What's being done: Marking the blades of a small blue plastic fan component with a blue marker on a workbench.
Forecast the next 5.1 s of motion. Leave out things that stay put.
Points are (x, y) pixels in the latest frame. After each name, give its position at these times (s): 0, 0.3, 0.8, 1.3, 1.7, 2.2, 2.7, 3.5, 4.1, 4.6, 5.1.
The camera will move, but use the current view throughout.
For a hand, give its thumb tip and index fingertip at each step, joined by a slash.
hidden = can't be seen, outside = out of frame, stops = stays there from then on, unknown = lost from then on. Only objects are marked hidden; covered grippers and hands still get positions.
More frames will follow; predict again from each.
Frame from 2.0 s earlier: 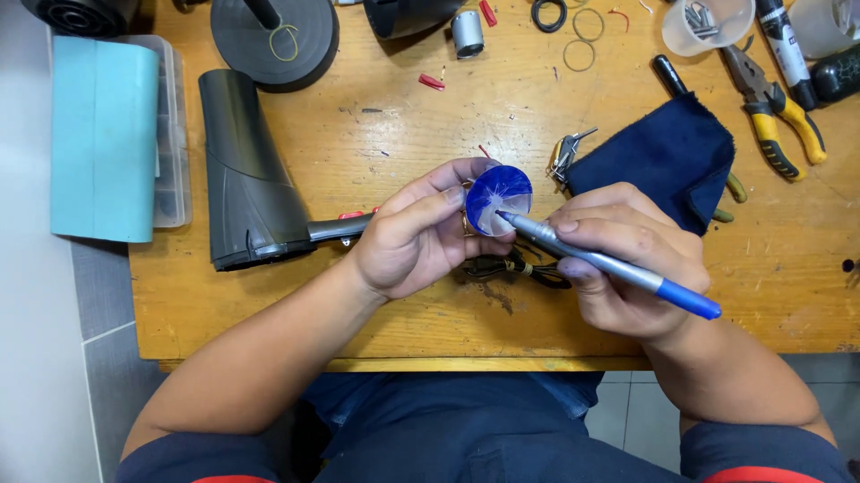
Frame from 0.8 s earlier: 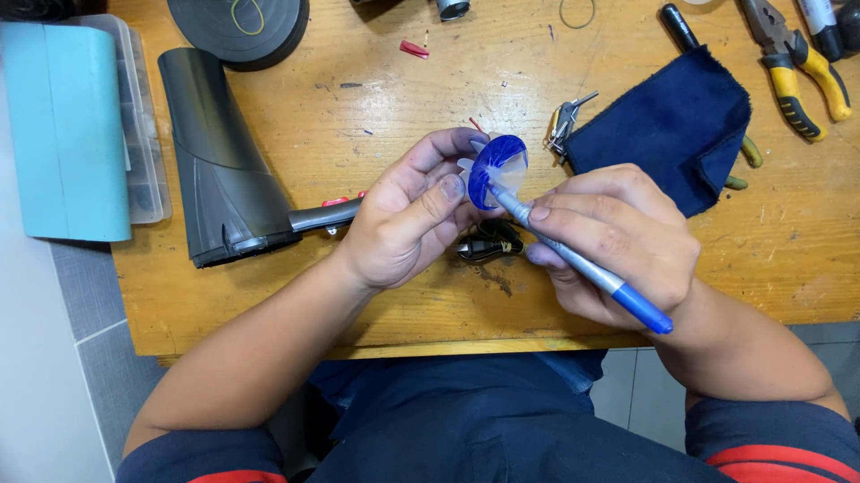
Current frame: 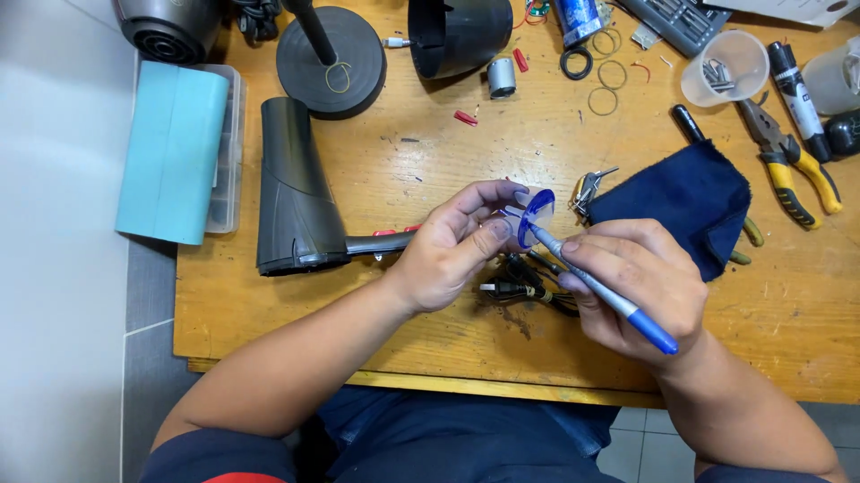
blue and silver marker: (601, 288) (609, 286) (624, 273) (621, 277) (622, 279) (621, 278) (626, 275) (641, 275) (613, 282) (618, 282) (623, 280)
right hand: (567, 275)/(564, 252) (572, 276)/(570, 257) (580, 270)/(573, 255) (582, 277)/(570, 262) (582, 282)/(568, 263) (582, 274)/(569, 262) (581, 273)/(574, 259) (605, 271)/(598, 248) (578, 275)/(573, 249) (576, 279)/(571, 254) (583, 280)/(571, 258)

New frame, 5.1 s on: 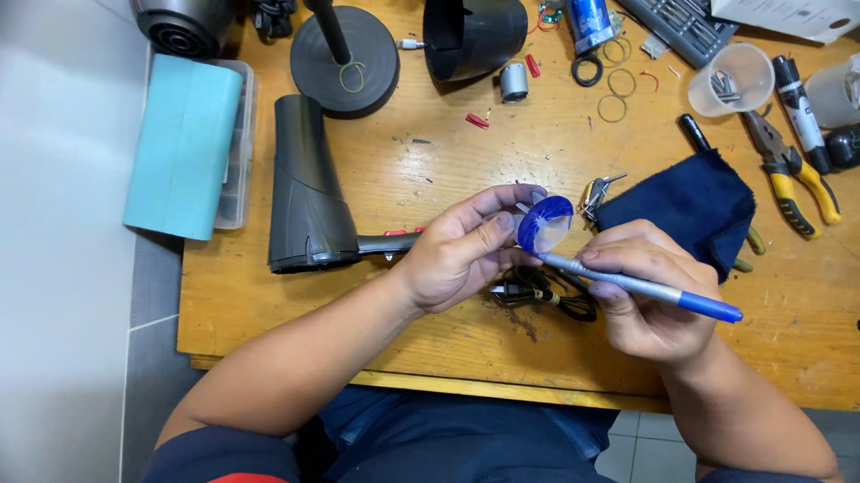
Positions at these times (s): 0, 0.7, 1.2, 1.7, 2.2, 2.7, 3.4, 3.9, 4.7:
blue and silver marker: (638, 284) (638, 285) (640, 285) (636, 285) (639, 283) (623, 295) (617, 293) (621, 293) (634, 287)

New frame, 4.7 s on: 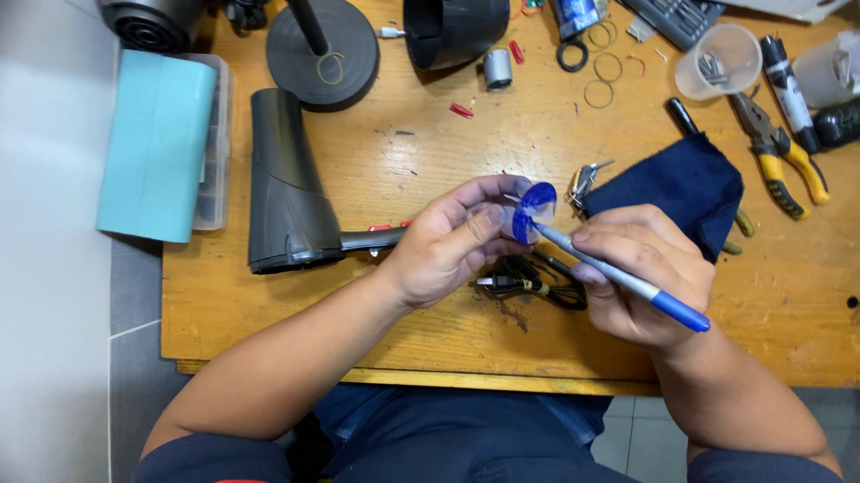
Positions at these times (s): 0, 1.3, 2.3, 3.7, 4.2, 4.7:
blue and silver marker: (619, 276) (629, 270) (635, 259) (631, 270) stops
right hand: (578, 265)/(576, 243) (583, 265)/(574, 251) (594, 257)/(584, 241) (590, 267)/(583, 242) stops

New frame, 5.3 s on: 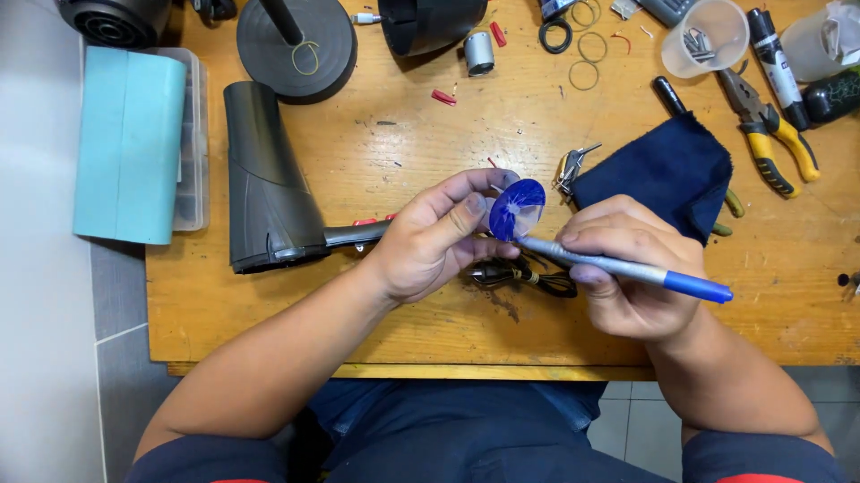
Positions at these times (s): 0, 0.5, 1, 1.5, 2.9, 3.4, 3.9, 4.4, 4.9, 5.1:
blue and silver marker: (621, 267) (616, 267) (612, 272) (608, 277) (585, 227) (621, 260) (626, 271) (629, 271) (618, 278) (605, 272)
left hand: (481, 205)/(509, 183) (482, 207)/(508, 183) (480, 205)/(509, 181) (478, 204)/(505, 179) (481, 203)/(507, 183) (475, 201)/(501, 177) (471, 200)/(496, 168) (468, 198)/(494, 171) (475, 207)/(500, 179) (478, 211)/(502, 182)
right hand: (576, 268)/(568, 244) (571, 269)/(563, 248) (573, 279)/(561, 252) (565, 282)/(557, 259) (523, 257)/(556, 211) (598, 272)/(585, 229) (580, 263)/(578, 233) (579, 263)/(576, 239) (566, 270)/(564, 242) (557, 264)/(557, 238)

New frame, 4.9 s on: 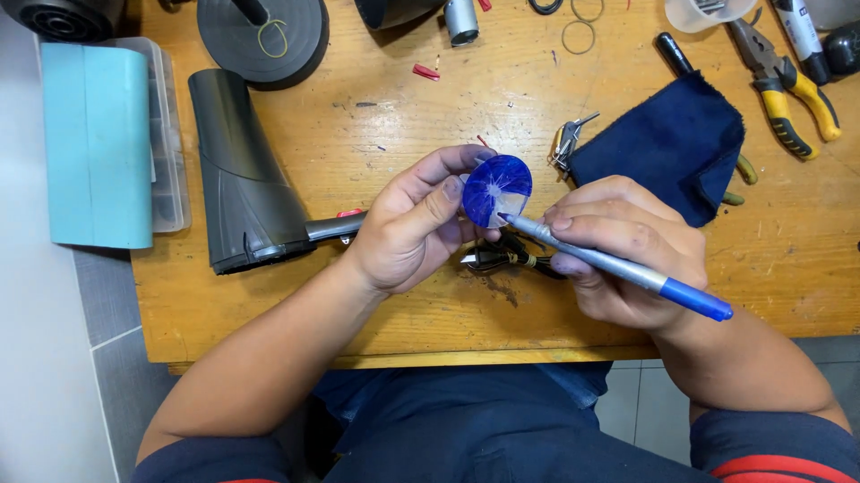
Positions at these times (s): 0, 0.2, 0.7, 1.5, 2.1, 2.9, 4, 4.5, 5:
blue and silver marker: (614, 264) (600, 258) (586, 275) (585, 268) (611, 260) (604, 264) (620, 260) (620, 259) (629, 257)
right hand: (557, 257)/(555, 227) (548, 252)/(547, 222) (537, 259)/(536, 231) (537, 250)/(535, 230) (558, 247)/(554, 222) (550, 252)/(551, 227) (565, 247)/(562, 223) (566, 250)/(562, 220) (571, 243)/(568, 217)

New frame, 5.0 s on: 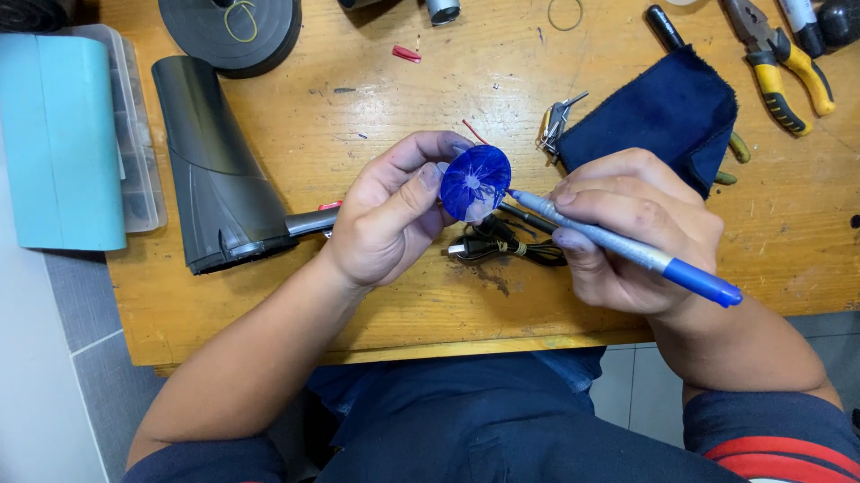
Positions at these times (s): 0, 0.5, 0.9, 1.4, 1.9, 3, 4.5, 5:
small blue and clear plastic fan: (474, 182) (477, 178) (478, 178) (478, 178) (474, 180) (479, 180) (490, 160) (487, 150)
blue and silver marker: (622, 244) (609, 248) (631, 236) (638, 231) (639, 233) (602, 249) hidden hidden
left hand: (438, 176)/(464, 150) (440, 172)/(463, 144) (440, 173)/(465, 145) (442, 173)/(464, 146) (436, 177)/(462, 146) (441, 178)/(467, 147) (455, 149)/(475, 121) (453, 145)/(475, 117)
right hand: (562, 231)/(559, 204) (552, 236)/(548, 213) (571, 217)/(569, 200) (573, 217)/(574, 196) (582, 217)/(576, 196) (542, 246)/(538, 218) unknown

